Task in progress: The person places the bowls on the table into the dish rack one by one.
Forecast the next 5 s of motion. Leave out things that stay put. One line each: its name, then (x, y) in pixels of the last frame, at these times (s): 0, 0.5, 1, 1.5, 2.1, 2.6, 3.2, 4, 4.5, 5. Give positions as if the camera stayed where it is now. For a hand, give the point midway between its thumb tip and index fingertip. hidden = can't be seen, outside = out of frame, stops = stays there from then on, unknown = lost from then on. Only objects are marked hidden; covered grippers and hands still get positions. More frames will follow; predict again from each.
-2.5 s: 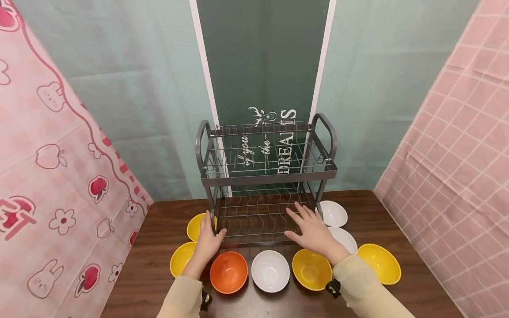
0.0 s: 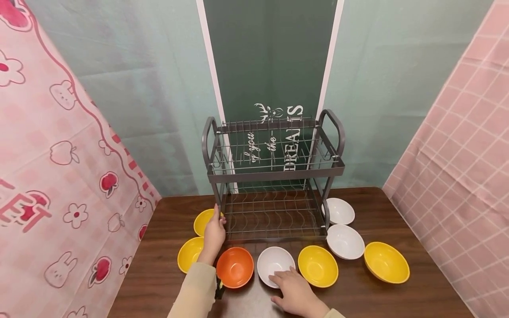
white bowl: (275, 266) (275, 266) (276, 267) (276, 266) (278, 264) (278, 261) (276, 251) (268, 243) (268, 242) (262, 238)
left hand: (222, 214) (222, 214) (222, 214) (223, 214) (223, 214) (222, 218) (224, 222) (254, 241) stops
right hand: (274, 295) (277, 297) (280, 293) (286, 293) (288, 292) (287, 290) (285, 277) (276, 269) (277, 265) (268, 255)

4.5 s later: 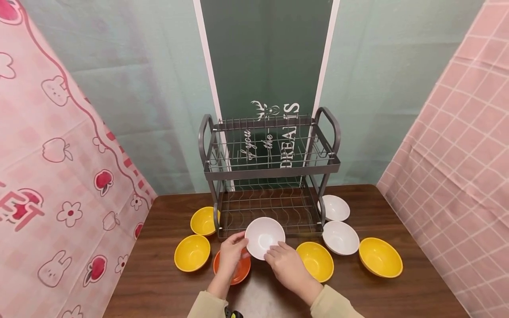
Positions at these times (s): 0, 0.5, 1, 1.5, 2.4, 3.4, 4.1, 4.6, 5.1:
white bowl: (265, 238) (260, 235) (259, 234) (259, 234) (255, 233) (258, 217) (254, 204) (248, 198) (245, 195)
left hand: (252, 238) (248, 238) (252, 237) (253, 236) (250, 235) (240, 224) (218, 208) stops
right hand: (273, 262) (265, 252) (269, 243) (268, 243) (263, 241) (269, 218) (262, 204) (251, 199) (247, 195)

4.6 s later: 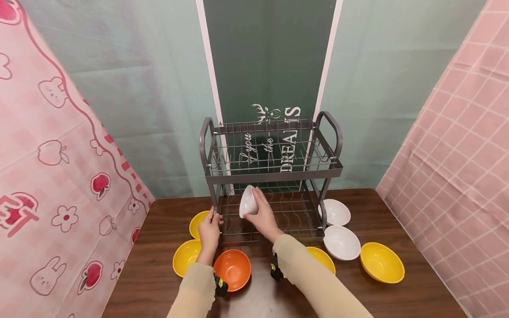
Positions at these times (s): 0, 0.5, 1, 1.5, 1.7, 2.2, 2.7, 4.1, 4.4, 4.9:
white bowl: (249, 202) (245, 199) (243, 195) (240, 193) stops
right hand: (252, 203) (247, 199) (244, 193) (239, 189) (237, 189) (237, 190) (239, 187) (239, 189) (243, 189) (251, 193)

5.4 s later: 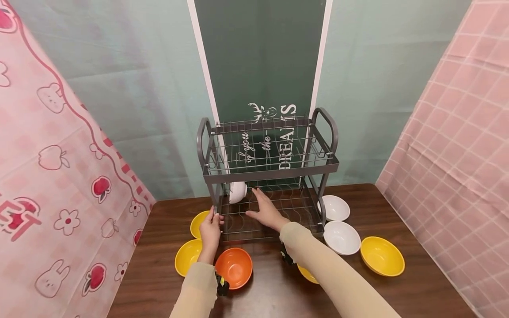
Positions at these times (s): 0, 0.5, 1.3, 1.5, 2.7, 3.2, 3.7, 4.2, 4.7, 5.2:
yellow bowl: (306, 273) (306, 273) (306, 273) (306, 273) (306, 273) (323, 258) (325, 254) (323, 250) (326, 252) (325, 256)
left hand: (218, 211) (217, 211) (217, 211) (217, 211) (217, 211) (217, 211) (222, 218) (238, 234) (273, 246) (278, 251)
right hand: (254, 201) (259, 212) (274, 237) (278, 242) (304, 273) (306, 277) (309, 279) (303, 274) (292, 271) (287, 272)

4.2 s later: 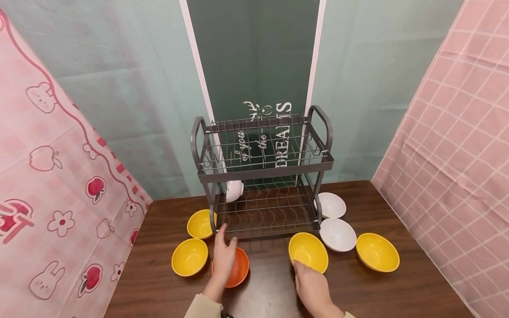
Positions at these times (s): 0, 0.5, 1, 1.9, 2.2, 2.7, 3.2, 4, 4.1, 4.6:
yellow bowl: (308, 253) (302, 254) (305, 257) (297, 248) (292, 248) (291, 247) (280, 246) (260, 225) (257, 225) (250, 216)
left hand: (234, 233) (269, 244) (274, 249) (267, 247) (266, 248) (268, 250) (263, 247) (251, 231) (250, 231) (245, 227)
right hand: (299, 272) (288, 269) (283, 270) (280, 254) (289, 241) (290, 236) (284, 237) (267, 222) (265, 221) (260, 212)

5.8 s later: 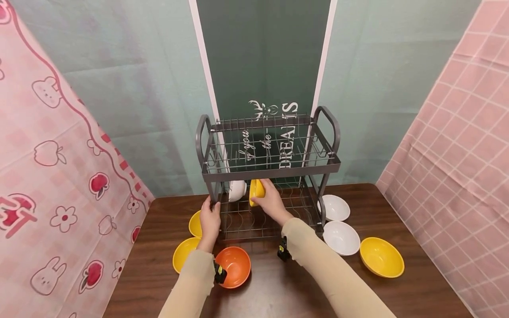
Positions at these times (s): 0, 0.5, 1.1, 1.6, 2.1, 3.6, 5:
yellow bowl: (257, 192) (252, 191) (248, 190) (246, 189) (243, 188) (245, 188) (248, 190)
right hand: (258, 188) (252, 188) (249, 188) (245, 188) (244, 189) (248, 185) (267, 201)

